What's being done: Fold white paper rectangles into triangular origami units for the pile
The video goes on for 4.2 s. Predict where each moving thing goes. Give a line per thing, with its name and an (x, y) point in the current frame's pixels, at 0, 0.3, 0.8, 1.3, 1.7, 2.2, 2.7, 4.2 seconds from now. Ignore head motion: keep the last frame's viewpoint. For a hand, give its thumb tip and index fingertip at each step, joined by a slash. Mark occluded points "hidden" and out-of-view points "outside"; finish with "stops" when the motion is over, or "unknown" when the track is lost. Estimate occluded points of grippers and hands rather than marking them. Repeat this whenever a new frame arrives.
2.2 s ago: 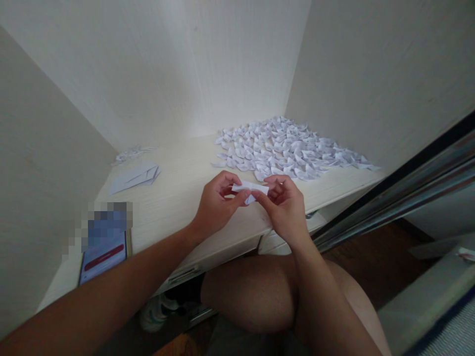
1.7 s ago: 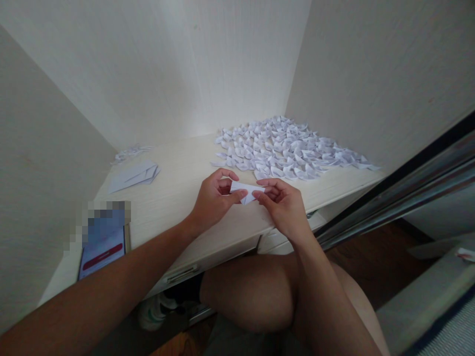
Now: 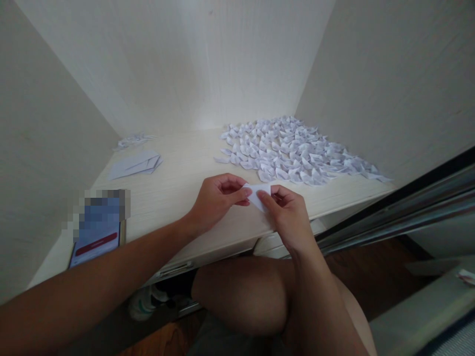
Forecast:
left hand: (256, 192)/(247, 187) (251, 179)/(249, 190) (252, 194)/(244, 188) (249, 187)/(237, 183) (247, 188)/(238, 186) (247, 187)/(243, 188) (247, 184)/(242, 185) (253, 206)/(257, 192)
right hand: (256, 191)/(259, 198) (256, 192)/(257, 198) (255, 192)/(258, 194) (261, 187)/(263, 187) (264, 188)/(268, 179) (260, 190)/(268, 184) (262, 189)/(266, 186) (273, 188)/(275, 187)

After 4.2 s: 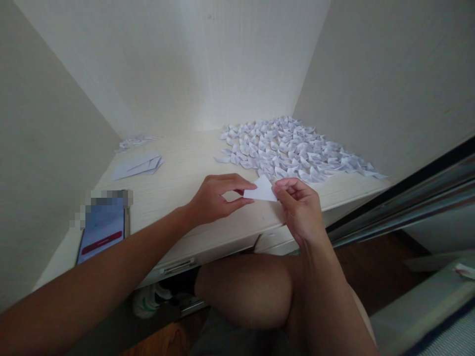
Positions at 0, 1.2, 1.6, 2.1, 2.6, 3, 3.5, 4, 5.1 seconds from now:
white folded origami paper: (262, 190) (260, 180) (254, 182) (257, 183) (259, 182) (260, 182) (260, 181) (259, 181) (259, 201)
left hand: (253, 202)/(257, 190) (255, 189)/(249, 179) (258, 191)/(248, 180) (257, 188)/(252, 185) (256, 188)/(250, 181) (254, 188)/(248, 181) (252, 183)/(247, 183) (251, 182)/(245, 174) (250, 197)/(253, 198)
right hand: (273, 185)/(275, 185) (262, 185)/(269, 185) (255, 188)/(264, 180) (260, 187)/(264, 186) (264, 186)/(269, 188) (263, 186)/(267, 189) (262, 186)/(267, 190) (266, 185)/(267, 189) (269, 197)/(263, 197)

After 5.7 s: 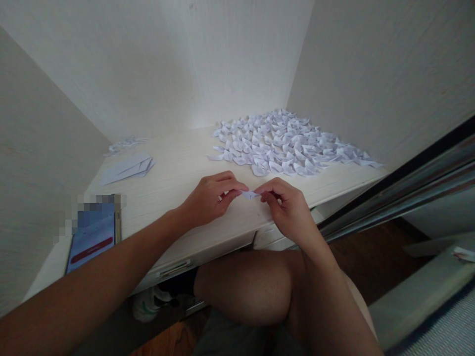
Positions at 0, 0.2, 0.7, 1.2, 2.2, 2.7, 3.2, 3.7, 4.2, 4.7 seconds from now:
white folded origami paper: (250, 195) (249, 195) (248, 193) (259, 218) (251, 205) (248, 197) stops
left hand: (241, 190)/(249, 192) (240, 191)/(248, 194) (237, 194)/(250, 198) (253, 214)/(251, 224) (248, 199)/(247, 205) (254, 203)/(251, 194) (252, 193)/(251, 187) (251, 193)/(252, 188) (250, 192)/(249, 188) (250, 194)/(250, 191)
right hand: (267, 192)/(255, 193) (265, 194)/(254, 194) (261, 195)/(250, 197) (277, 211)/(273, 217) (257, 200)/(259, 194) (255, 200)/(254, 196) (259, 195)/(252, 196) (256, 198)/(249, 198) (251, 196)/(252, 194) (247, 200)/(246, 197)

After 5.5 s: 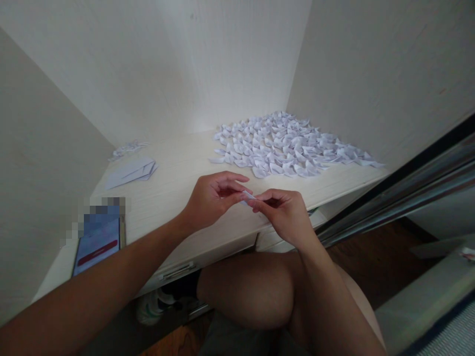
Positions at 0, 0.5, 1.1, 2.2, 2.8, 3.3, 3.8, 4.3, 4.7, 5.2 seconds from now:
left hand: (252, 195)/(249, 182) (254, 196)/(249, 184) (261, 202)/(254, 193) (257, 198)/(247, 186) (254, 197)/(254, 192) (253, 200)/(252, 197) (251, 195)/(249, 192) (256, 198)/(255, 194) (256, 198)/(251, 193) (259, 200)/(245, 193)
right hand: (245, 199)/(250, 205) (253, 189)/(257, 200) (253, 188)/(256, 201) (253, 192)/(253, 185) (254, 194)/(251, 188) (255, 194)/(252, 194) (256, 194)/(253, 191) (258, 197)/(252, 195) (254, 195)/(257, 192) (252, 194)/(257, 191)

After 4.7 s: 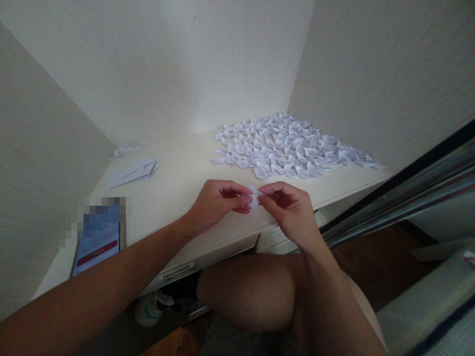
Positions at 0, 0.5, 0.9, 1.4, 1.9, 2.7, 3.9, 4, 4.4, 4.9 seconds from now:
left hand: (257, 199)/(252, 194) (260, 201)/(246, 193) (254, 198)/(251, 192) (253, 196)/(252, 188) (253, 195)/(252, 191) (255, 198)/(251, 199) (249, 187)/(248, 181) (248, 186)/(249, 180) (248, 187)/(246, 182) (251, 196)/(250, 185)
right hand: (256, 196)/(258, 193) (254, 195)/(258, 192) (252, 195)/(253, 193) (254, 194)/(251, 191) (257, 192)/(255, 195) (254, 195)/(251, 199) (261, 196)/(256, 188) (261, 194)/(257, 193) (263, 188)/(261, 195) (258, 194)/(260, 197)

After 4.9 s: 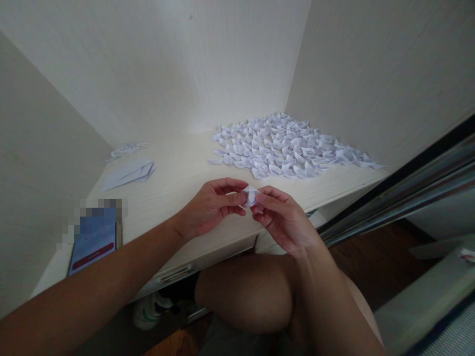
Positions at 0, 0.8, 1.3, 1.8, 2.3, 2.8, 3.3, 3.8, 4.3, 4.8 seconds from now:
white folded origami paper: (250, 196) (250, 201) (245, 197) (247, 196) (236, 190) (240, 190) (259, 210) (260, 212) (259, 206) (255, 208)
left hand: (248, 197)/(247, 186) (254, 203)/(250, 193) (247, 195)/(246, 190) (250, 198)/(250, 192) (239, 194)/(247, 182) (241, 188)/(243, 182) (253, 213)/(252, 210) (257, 216)/(257, 217) (255, 210)/(263, 212) (252, 208)/(260, 213)
right hand: (255, 195)/(257, 197) (246, 200)/(250, 203) (252, 199)/(246, 195) (249, 197)/(248, 199) (246, 201)/(239, 187) (245, 197)/(241, 188) (265, 210)/(269, 217) (261, 218)/(265, 218) (265, 209)/(257, 208) (264, 209)/(255, 212)

